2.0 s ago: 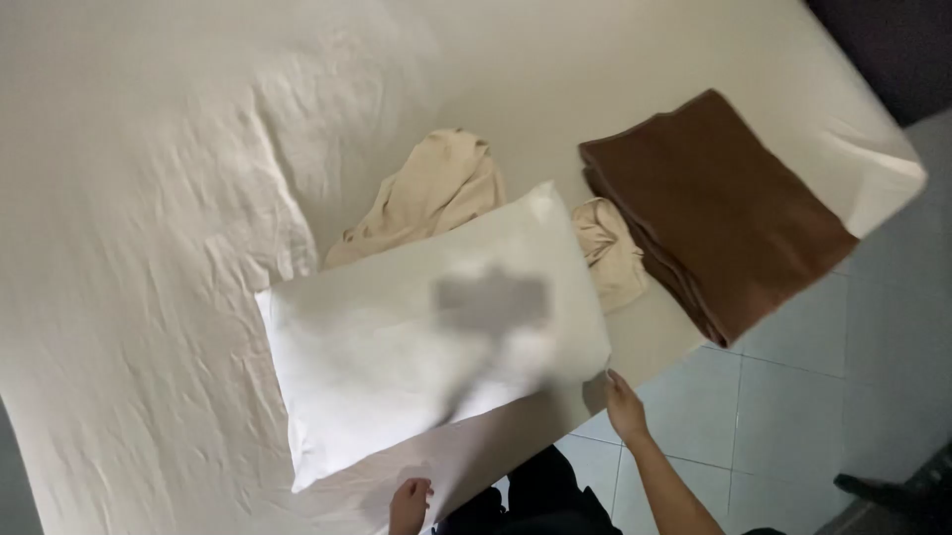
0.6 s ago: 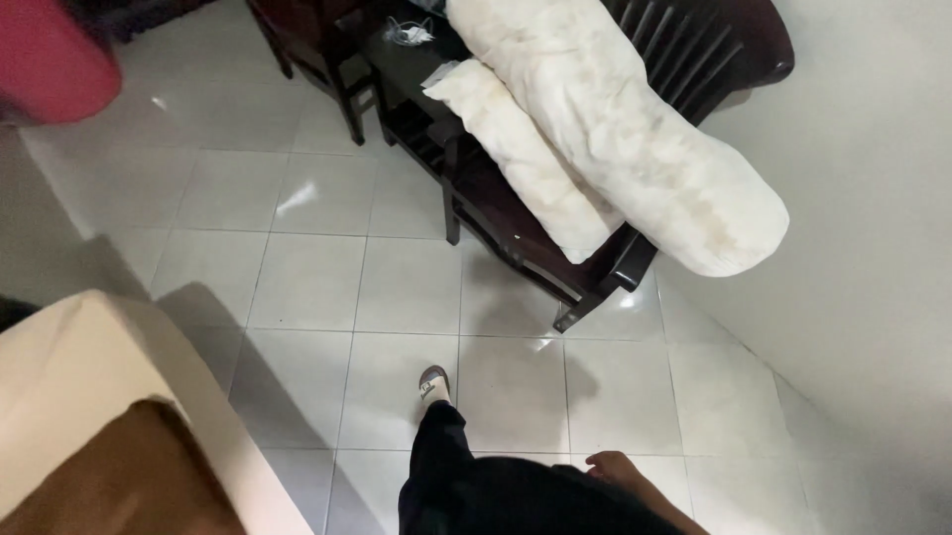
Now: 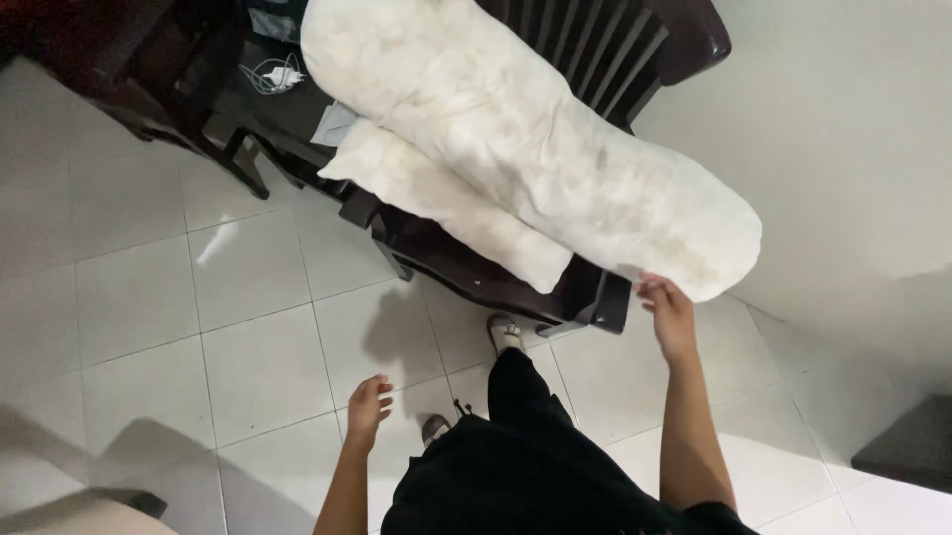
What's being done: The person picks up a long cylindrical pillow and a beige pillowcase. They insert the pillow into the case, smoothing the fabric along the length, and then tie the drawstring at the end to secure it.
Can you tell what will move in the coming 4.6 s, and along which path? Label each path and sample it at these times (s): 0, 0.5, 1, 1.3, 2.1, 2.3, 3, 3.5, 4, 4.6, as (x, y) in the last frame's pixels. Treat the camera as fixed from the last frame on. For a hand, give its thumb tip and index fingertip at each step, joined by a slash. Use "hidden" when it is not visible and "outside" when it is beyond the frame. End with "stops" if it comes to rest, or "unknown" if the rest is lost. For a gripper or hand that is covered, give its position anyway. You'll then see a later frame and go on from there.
long white cylindrical pillow: (528, 141) (528, 141) (566, 185) (589, 213) outside outside hidden hidden hidden hidden
left hand: (379, 380)/(387, 379) (557, 231)/(514, 261) (579, 246)/(534, 269) (575, 306)/(530, 303) outside outside outside outside outside unknown
right hand: (654, 286)/(642, 278) (602, 104)/(597, 100) (554, 147)/(546, 176) (578, 172)/(570, 192) (289, 464)/(318, 477) outside outside outside outside unknown

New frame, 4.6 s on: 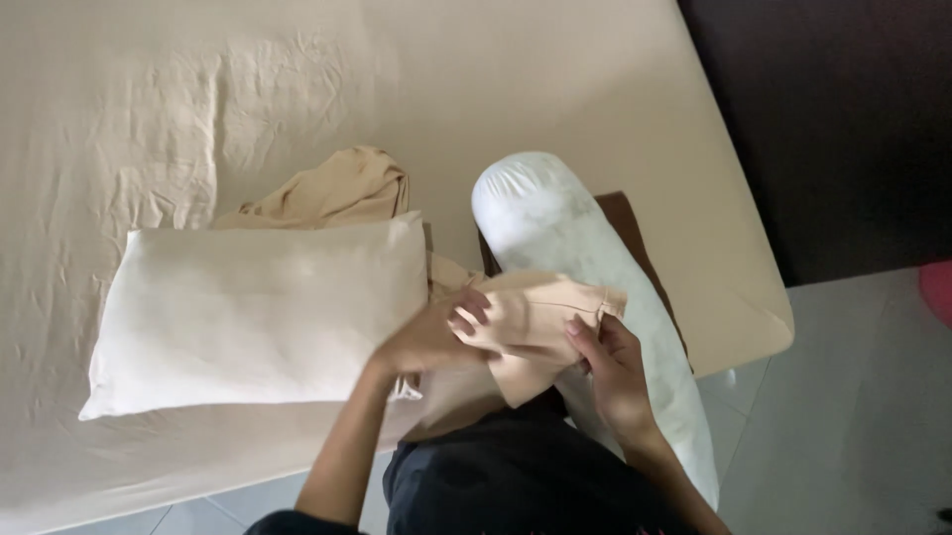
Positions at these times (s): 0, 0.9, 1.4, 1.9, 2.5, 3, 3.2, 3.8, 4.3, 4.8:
long white cylindrical pillow: (602, 275) (602, 275) (602, 275) (602, 275) (602, 275) (602, 275) (602, 275) (583, 306) (583, 345) (571, 322)
beige drawstring pillowcase: (528, 327) (584, 289) (552, 363) (527, 354) (461, 281) (462, 274) (479, 288) (457, 307) (458, 274) (463, 230)
left hand: (493, 350)/(491, 304) (447, 297)/(429, 285) (627, 391)/(639, 371) (539, 303)/(540, 304) (388, 321)/(391, 332) (508, 329)/(488, 308) (444, 283)/(446, 284) (408, 297)/(418, 306) (463, 216)/(472, 224) (481, 266)/(483, 265)
right hand: (564, 328)/(570, 346) (737, 267)/(726, 254) (659, 370)/(630, 288) (600, 400)/(561, 383) (546, 272)/(543, 266) (509, 302)/(506, 308) (560, 269)/(555, 256) (544, 279)/(567, 252) (623, 404)/(633, 400) (545, 370)/(564, 356)

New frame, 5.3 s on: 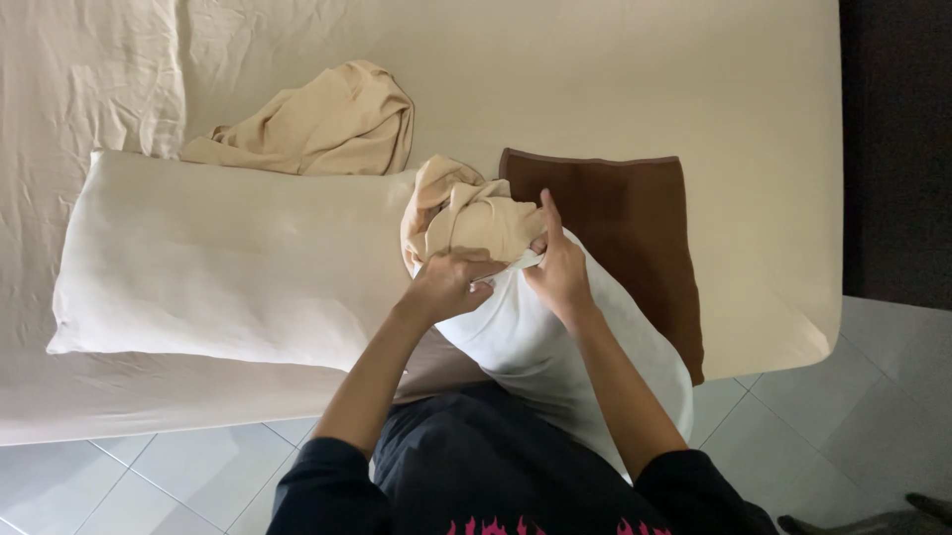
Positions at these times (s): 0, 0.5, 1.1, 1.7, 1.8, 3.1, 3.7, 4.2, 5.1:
long white cylindrical pillow: (558, 334) (560, 322) (597, 308) (546, 324) (541, 310) (557, 339) (574, 357) (530, 354) (547, 343)
beige drawstring pillowcase: (464, 220) (509, 216) (481, 242) (496, 222) (491, 215) (508, 252) (530, 264) (475, 246) (508, 254)
left hand: (486, 287)/(500, 271) (475, 280)/(461, 260) (536, 332)/(520, 313) (477, 281)/(457, 265) (521, 288)/(457, 263) (471, 314)/(464, 318) (487, 336)/(488, 319) (514, 337)/(455, 292) (487, 315)/(476, 289)
right hand: (535, 266)/(549, 194) (621, 241)/(614, 225) (521, 291)/(576, 243) (574, 375)/(599, 392) (583, 317)/(603, 336) (585, 318)/(613, 299) (625, 378)/(637, 393) (552, 299)/(550, 284) (533, 371)/(595, 322)

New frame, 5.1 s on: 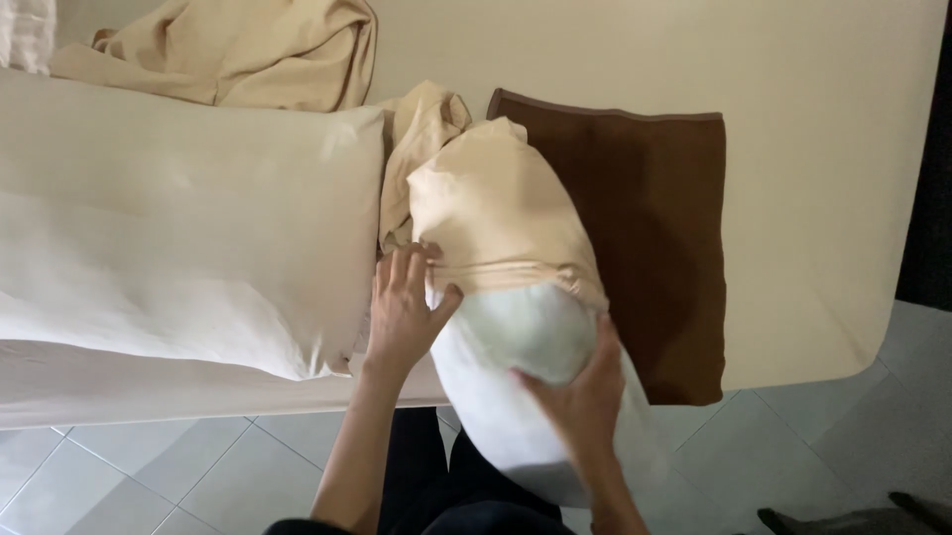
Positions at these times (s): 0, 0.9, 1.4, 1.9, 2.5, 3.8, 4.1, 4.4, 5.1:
long white cylindrical pillow: (528, 342) (545, 214) (505, 309) (513, 318) (548, 299) (532, 301) (557, 306) (561, 315) (564, 326)
beige drawstring pillowcase: (483, 208) outside (445, 115) (484, 163) (510, 148) (495, 158) (509, 167) (514, 178) (512, 203)
left hand: (450, 290)/(437, 255) (413, 73)/outside (458, 216)/(426, 216) (466, 250)/(449, 260) (472, 264)/(473, 233) (567, 322)/(562, 282) (543, 311)/(453, 251) (531, 277)/(462, 249) (520, 321)/(496, 323)
right hand: (506, 371)/(596, 308) (632, 277)/(612, 272) (494, 205)/(480, 145) (521, 274)/(549, 279) (543, 325)/(568, 337) (606, 244)/(591, 208) (616, 280)/(631, 239) (532, 310)/(534, 308) (617, 306)/(638, 295)

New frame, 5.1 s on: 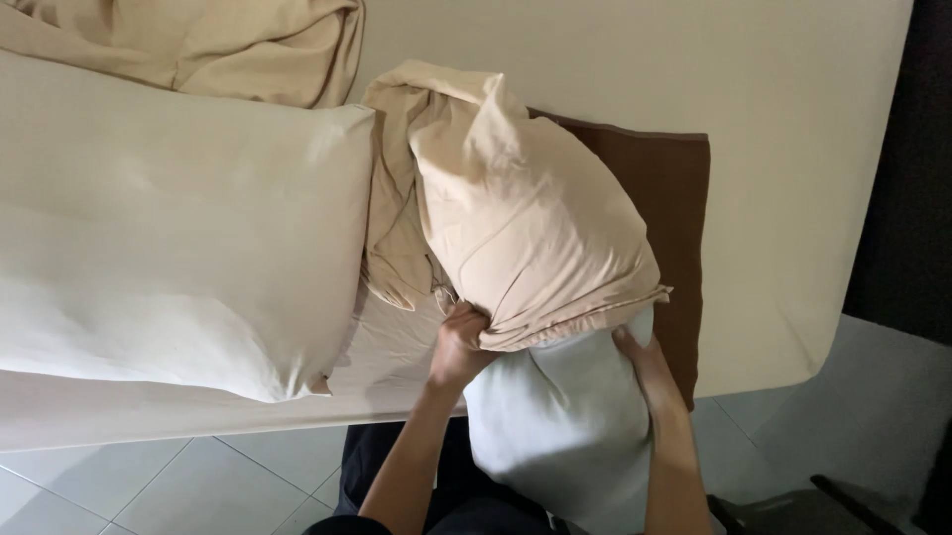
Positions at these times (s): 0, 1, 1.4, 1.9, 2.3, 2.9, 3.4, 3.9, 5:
long white cylindrical pillow: (558, 342) (500, 359) (524, 345) (543, 345) (545, 330) (569, 328) (600, 275) (537, 264) (561, 253)
beige drawstring pillowcase: (513, 215) (467, 191) (507, 193) (538, 231) (536, 209) (557, 207) (576, 122) (491, 109) (488, 111)
left hand: (515, 336)/(491, 337) (503, 298)/(439, 250) (569, 324)/(549, 330) (509, 309)/(502, 290) (510, 293)/(495, 288) (492, 291)/(481, 259) (456, 199)/(462, 198) (515, 279)/(469, 212) (520, 235)/(519, 225)
right hand: (612, 326)/(629, 313) (539, 318)/(514, 309) (541, 342)/(537, 300) (593, 396)/(586, 389) (548, 346)/(552, 347) (536, 471)/(636, 424) (670, 365)/(661, 337) (625, 245)/(631, 217) (538, 292)/(605, 246)

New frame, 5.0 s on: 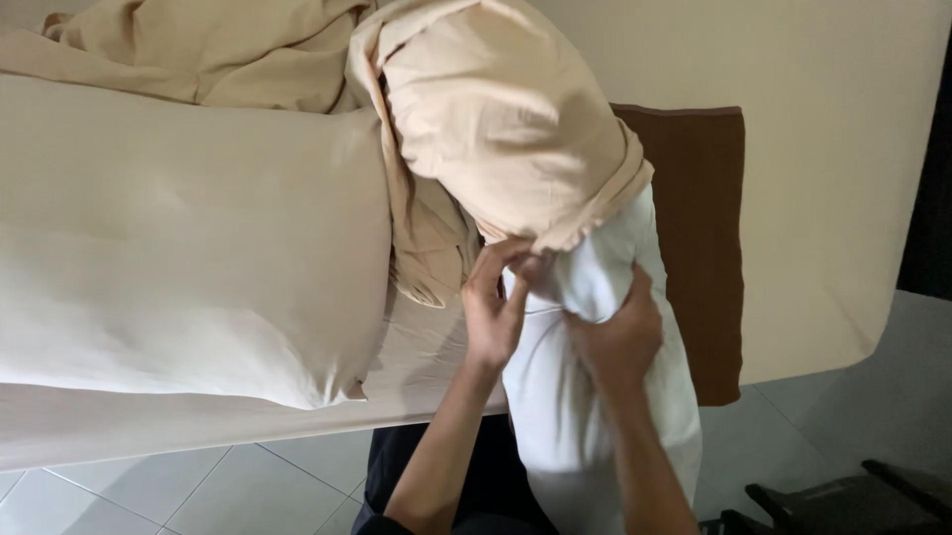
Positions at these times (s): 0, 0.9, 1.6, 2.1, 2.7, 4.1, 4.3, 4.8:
long white cylindrical pillow: (580, 275) (632, 313) (556, 331) (538, 358) (544, 339) (682, 318) (652, 310) (686, 288)
beige drawstring pillowcase: (498, 134) (538, 159) (469, 159) (506, 189) (473, 175) (483, 247) (473, 245) (502, 225)
left hand: (537, 260)/(535, 250) (649, 334)/(617, 342) (538, 325)/(451, 298) (476, 345)/(449, 303) (474, 314)/(460, 292) (536, 333)/(475, 339) (496, 328)/(429, 322) (678, 362)/(543, 335)
right hand: (558, 313)/(626, 263) (664, 309)/(696, 300) (586, 251)/(573, 224) (542, 391)/(557, 381) (642, 431)/(640, 482) (661, 337)/(663, 337) (745, 424)/(792, 377) (681, 350)/(700, 353)

